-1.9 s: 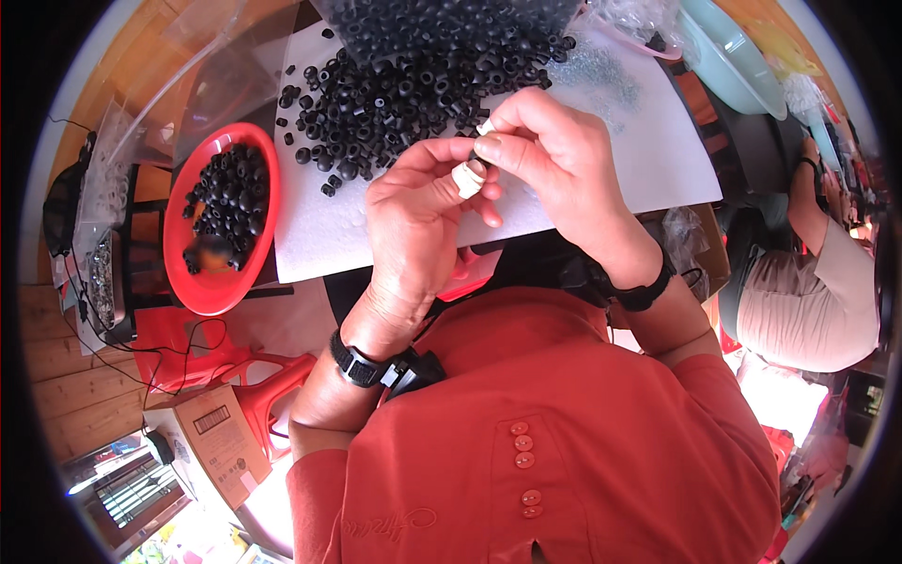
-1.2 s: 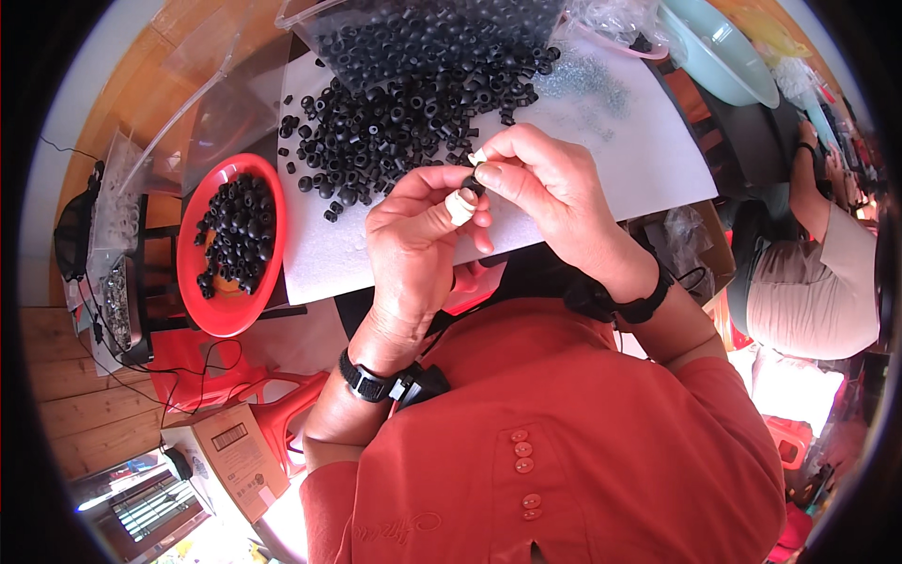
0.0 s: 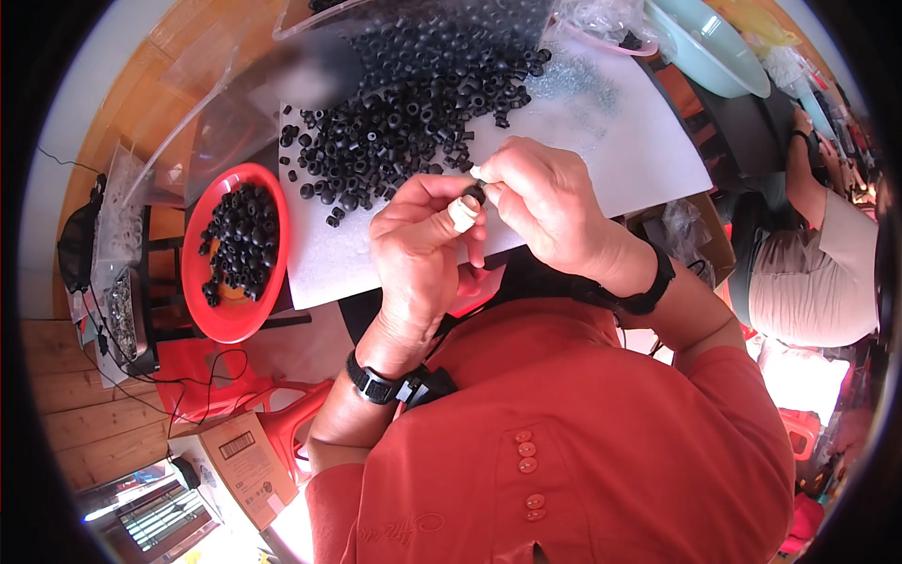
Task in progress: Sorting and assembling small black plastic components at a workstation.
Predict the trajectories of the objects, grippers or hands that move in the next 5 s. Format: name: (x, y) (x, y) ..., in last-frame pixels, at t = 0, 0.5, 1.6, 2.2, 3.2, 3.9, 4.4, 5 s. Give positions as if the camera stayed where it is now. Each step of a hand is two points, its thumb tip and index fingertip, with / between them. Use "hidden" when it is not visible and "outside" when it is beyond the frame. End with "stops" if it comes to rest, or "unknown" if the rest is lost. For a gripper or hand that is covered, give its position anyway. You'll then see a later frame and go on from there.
left hand: (467, 194)/(468, 186) (464, 195)/(471, 189) (475, 204)/(487, 220) (431, 234)/(448, 239) (404, 117)/(423, 104) (437, 150)/(444, 138) (479, 200)/(489, 184) (489, 208)/(489, 189)
right hand: (494, 183)/(494, 179) (500, 186)/(495, 178) (475, 220)/(487, 199) (429, 256)/(451, 241) (537, 156)/(536, 148) (537, 154)/(537, 144) (520, 171)/(522, 159) (501, 183)/(504, 177)

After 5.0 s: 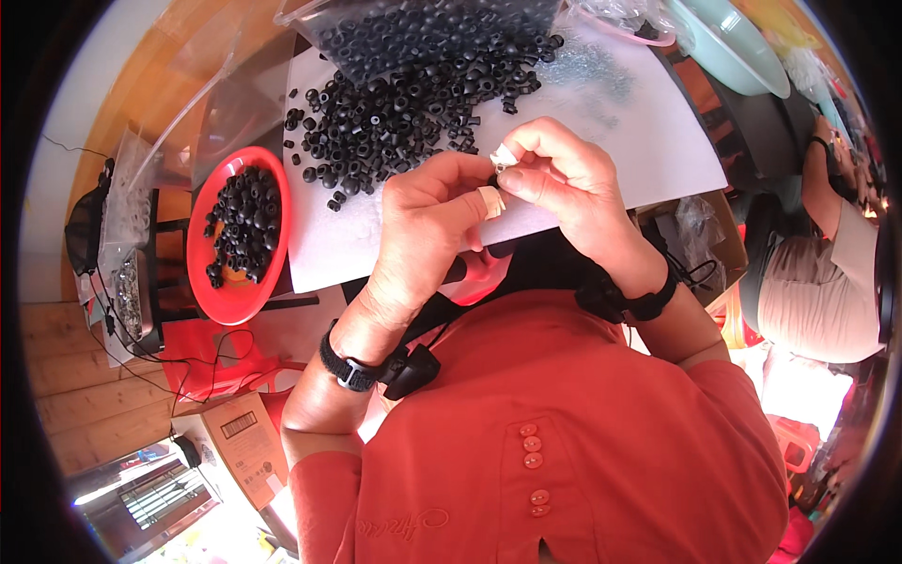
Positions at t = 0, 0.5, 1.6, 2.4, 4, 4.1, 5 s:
small black plastic cap: (495, 180) (488, 186) (447, 197) (439, 184) (435, 134) (437, 136) (476, 165)
left hand: (494, 197)/(495, 177) (489, 202)/(489, 178) (446, 205)/(452, 184) (430, 191)/(438, 171) (431, 146)/(435, 126) (433, 146)/(438, 127) (466, 172)/(474, 151)
right hand: (507, 171)/(511, 165) (501, 186)/(503, 175) (485, 157)/(478, 144) (498, 137)/(489, 123) (451, 256)/(453, 240) (451, 259)/(456, 241) (487, 156)/(491, 147)

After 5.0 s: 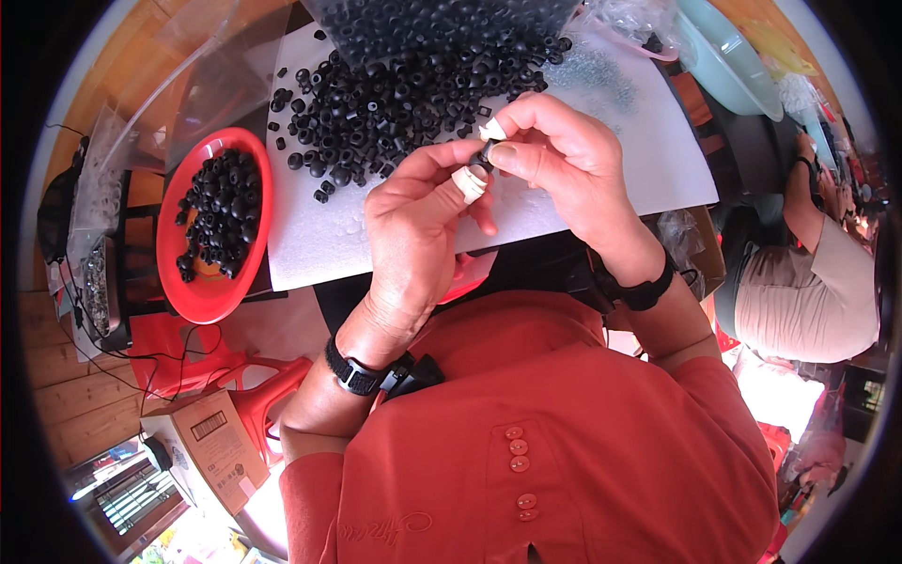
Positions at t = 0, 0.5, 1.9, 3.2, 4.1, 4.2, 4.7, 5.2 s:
small black plastic cap: (481, 162) (481, 169) (475, 176) (481, 204) hidden hidden hidden hidden
left hand: (470, 169)/(478, 147) (478, 169)/(480, 160) (467, 173)/(470, 164) (468, 187)/(479, 202) (247, 183)/(264, 184) (196, 195)/(200, 193) (440, 100)/(445, 85) (470, 78)/(472, 71)
right hand: (494, 153)/(499, 144) (496, 161)/(504, 151) (494, 181)/(500, 173) (458, 215)/(494, 198) (533, 160)/(535, 144) (554, 145)/(550, 135) (560, 151)/(560, 144) (556, 154)/(559, 147)

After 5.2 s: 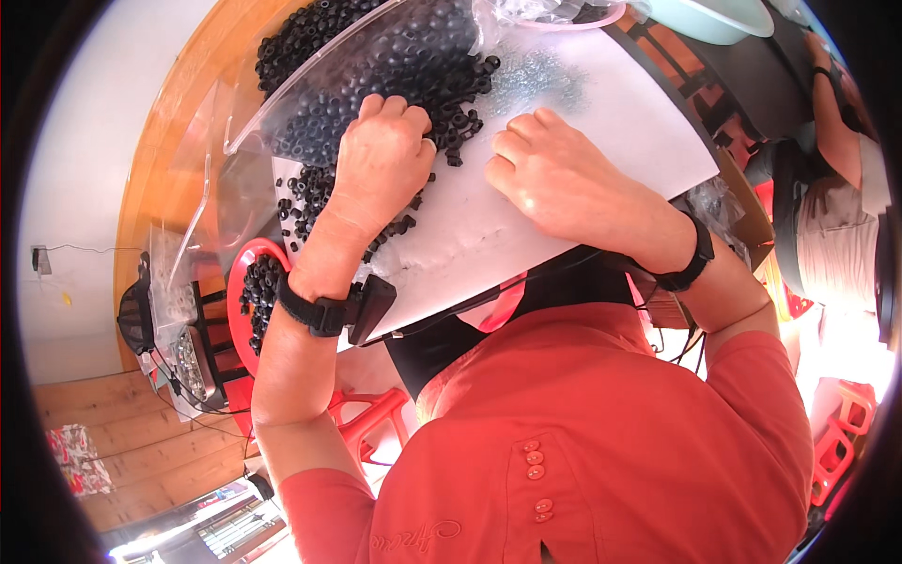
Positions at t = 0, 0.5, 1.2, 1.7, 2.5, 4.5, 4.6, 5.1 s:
small black plastic cap: hidden (459, 213) (444, 212) (437, 215) (436, 228) (443, 242) (441, 241) (430, 238)
left hand: (417, 140)/(417, 132) (455, 220)/(452, 209) (444, 225)/(445, 210) (424, 223)/(431, 203) (436, 231)/(435, 213) (447, 255)/(449, 233) (440, 251)/(442, 231) (423, 246)/(433, 226)
right hand: (513, 187)/(515, 178) (508, 199)/(507, 188) (510, 195)/(495, 176) (502, 183)/(488, 173) (437, 216)/(429, 207) (451, 236)/(441, 222) (433, 237)/(434, 223) (440, 221)/(442, 208)

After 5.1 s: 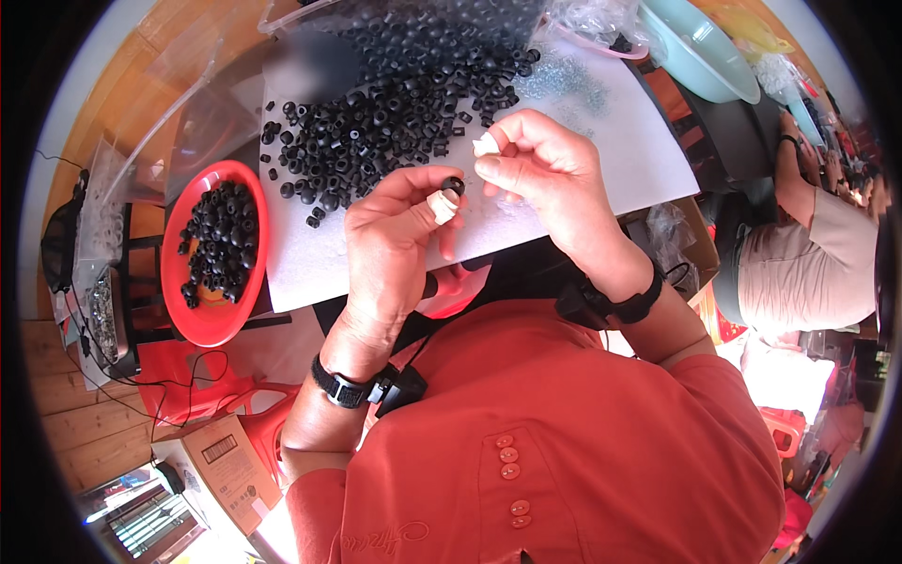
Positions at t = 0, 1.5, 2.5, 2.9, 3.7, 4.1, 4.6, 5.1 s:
small black plastic cap: (452, 186) (437, 182) (448, 119) (442, 133) (442, 138) (458, 154) (479, 170) (479, 173)
left hand: (449, 190)/(455, 177) (429, 186)/(438, 169) (432, 121)/(448, 111) (428, 136)/(446, 125) (425, 140)/(444, 127) (441, 158)/(456, 140) (472, 172)/(481, 162) (468, 176)/(477, 163)
right hand: (481, 167)/(484, 155) (488, 174)/(481, 161) (462, 230)/(457, 218) (451, 259)/(459, 241) (461, 254)/(455, 242) (470, 246)/(470, 228) (491, 146)/(501, 143) (479, 168)/(497, 170)

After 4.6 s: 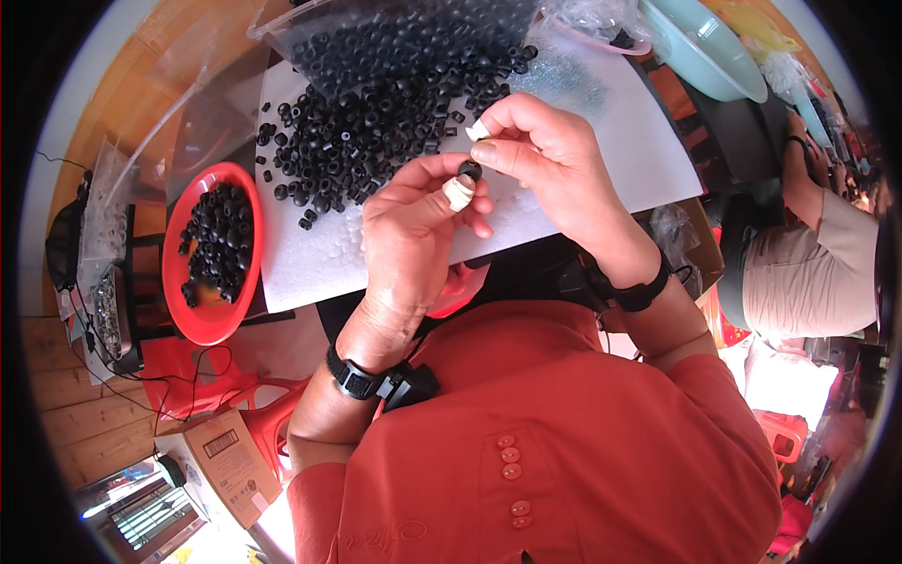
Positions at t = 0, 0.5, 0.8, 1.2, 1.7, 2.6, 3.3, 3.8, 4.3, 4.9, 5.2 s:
small black plastic cap: (469, 171) (468, 174) (468, 176) (471, 174) (465, 173) (465, 175) (459, 175) (456, 170) (458, 175) (483, 190) (488, 200)
left hand: (461, 174)/(472, 162) (457, 178)/(468, 164) (460, 179)/(471, 165) (462, 178)/(473, 164) (454, 173)/(469, 163) (454, 175)/(466, 167) (447, 176)/(458, 171) (442, 175)/(453, 166) (441, 174)/(452, 163) (471, 180)/(487, 194) (473, 184)/(489, 204)
right hand: (480, 146)/(491, 143) (468, 170)/(487, 171) (481, 160)/(497, 168) (489, 150)/(499, 154) (475, 152)/(489, 164) (491, 165)/(487, 158) (484, 177)/(482, 169) (472, 164)/(481, 161) (457, 188)/(474, 172) (477, 198)/(501, 177) (473, 204)/(500, 190)

